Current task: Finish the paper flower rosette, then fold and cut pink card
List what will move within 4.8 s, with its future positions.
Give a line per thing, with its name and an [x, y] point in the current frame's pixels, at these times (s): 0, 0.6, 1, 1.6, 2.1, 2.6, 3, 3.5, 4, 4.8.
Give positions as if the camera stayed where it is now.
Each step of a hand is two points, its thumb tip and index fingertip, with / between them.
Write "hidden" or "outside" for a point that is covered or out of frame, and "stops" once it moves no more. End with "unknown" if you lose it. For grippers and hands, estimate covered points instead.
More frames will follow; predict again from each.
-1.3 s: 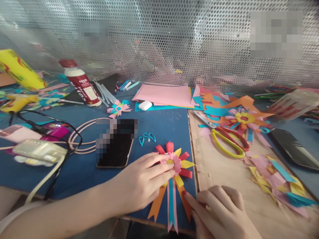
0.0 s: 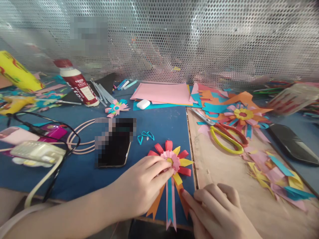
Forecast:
paper flower rosette with red loops and ribbon tails: [169, 163] [169, 163] [169, 163] [170, 162] [182, 156] [188, 142] [198, 140] [197, 144] [194, 144] [194, 145]
left hand: [161, 181]/[177, 172] [164, 184]/[179, 173] [163, 183]/[177, 174] [172, 172]/[173, 174] [170, 147]/[172, 143] [182, 109]/[193, 127] [203, 131]/[204, 127] [201, 137]/[200, 130] [195, 137]/[197, 130] [197, 138]/[194, 136]
right hand: [194, 201]/[182, 192] [196, 203]/[182, 192] [206, 203]/[191, 192] [223, 192]/[207, 182] [229, 143]/[216, 122] [201, 140]/[198, 140] [208, 135]/[206, 137] [207, 138]/[201, 137] [210, 132]/[203, 142] [202, 139]/[203, 146]

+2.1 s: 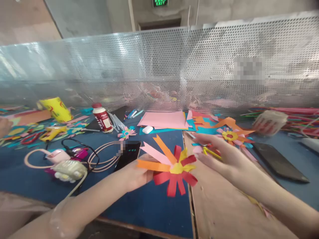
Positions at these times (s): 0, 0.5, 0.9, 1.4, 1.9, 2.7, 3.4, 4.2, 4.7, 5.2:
paper flower rosette with red loops and ribbon tails: [176, 169] [181, 158] [188, 157] [188, 160] [186, 160] [187, 161] [158, 158] [158, 158] [158, 158] [166, 177]
left hand: [165, 160]/[168, 158] [174, 134]/[183, 147] [188, 149]/[191, 146] [188, 154]/[189, 149] [184, 154]/[187, 149] [185, 155]/[185, 154] [132, 170]/[147, 158] [140, 172]/[143, 167] [148, 182]/[154, 177] [144, 181]/[149, 174]
right hand: [200, 155]/[193, 142] [185, 155]/[186, 156] [192, 152]/[193, 154] [190, 154]/[189, 154] [193, 150]/[192, 158] [188, 155]/[191, 161] [201, 173]/[186, 164] [185, 174]/[191, 182] [174, 163]/[164, 159] [177, 186]/[167, 182]

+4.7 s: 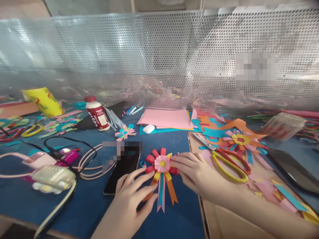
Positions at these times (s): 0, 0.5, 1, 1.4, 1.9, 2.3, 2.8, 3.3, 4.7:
paper flower rosette with red loops and ribbon tails: [162, 164] [172, 188] [177, 196] stops
small blue paper loop: hidden [155, 165] [155, 165] hidden hidden hidden [169, 171] [169, 172] [169, 177]
left hand: [151, 194]/[158, 188] [147, 194]/[154, 186] [146, 193]/[154, 185] [146, 193]/[153, 185] [146, 190]/[153, 185] [164, 176]/[166, 176] [165, 177]/[168, 179] [162, 174]/[165, 171] [158, 179]/[161, 176]
right hand: [182, 172]/[170, 166] [188, 203]/[174, 196] [156, 161]/[153, 162] [152, 164]/[155, 164] [167, 166]/[167, 171] [170, 169]/[172, 175] [173, 172]/[169, 169] [172, 169]/[169, 171] [171, 174]/[172, 178]

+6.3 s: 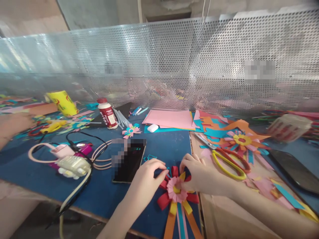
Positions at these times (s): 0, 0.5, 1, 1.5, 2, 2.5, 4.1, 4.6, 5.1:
paper flower rosette with red loops and ribbon tails: [177, 189] [180, 189] [183, 188] [184, 186] [184, 187] [184, 188] [178, 179] stops
small blue paper loop: [168, 175] [170, 170] [170, 167] [173, 169] [175, 168] [173, 164] hidden hidden hidden
left hand: [165, 170]/[167, 173] [170, 171]/[170, 170] [169, 167]/[170, 165] [168, 168]/[174, 166] [176, 168]/[177, 170] [179, 169]/[177, 167] unknown
right hand: [182, 184]/[183, 175] [181, 178]/[183, 167] [182, 174]/[182, 156] [185, 173]/[187, 155] [186, 172]/[187, 156] [186, 174]/[186, 157] [190, 163]/[188, 153] [194, 156]/[192, 148] [185, 168]/[170, 152]

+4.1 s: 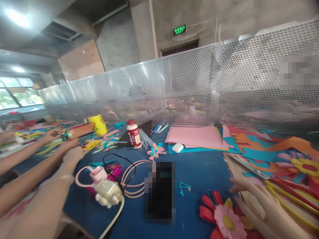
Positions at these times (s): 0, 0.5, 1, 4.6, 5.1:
right hand: [239, 198]/[231, 182] [247, 189]/[239, 176] [280, 227]/[235, 192] unknown

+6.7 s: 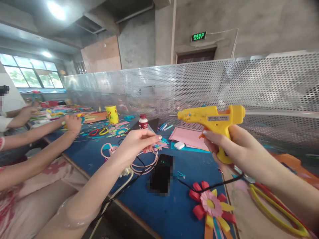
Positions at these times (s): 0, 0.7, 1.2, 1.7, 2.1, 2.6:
small blue paper loop: [164, 140] [161, 135] [170, 148] [175, 152] [135, 122] [113, 130]
yellow hot glue gun: [215, 119] [217, 138] [222, 127] [247, 122] [184, 113] [124, 134]
left hand: [160, 138]/[159, 141] [158, 133]/[157, 135] [169, 146]/[167, 149] [173, 149]/[171, 150] [132, 124]/[132, 124] [110, 130]/[109, 131]
right hand: [203, 132]/[217, 147] [208, 152]/[223, 172] [210, 141]/[222, 161] [227, 141]/[237, 166] [186, 119]/[185, 124] [120, 132]/[122, 133]

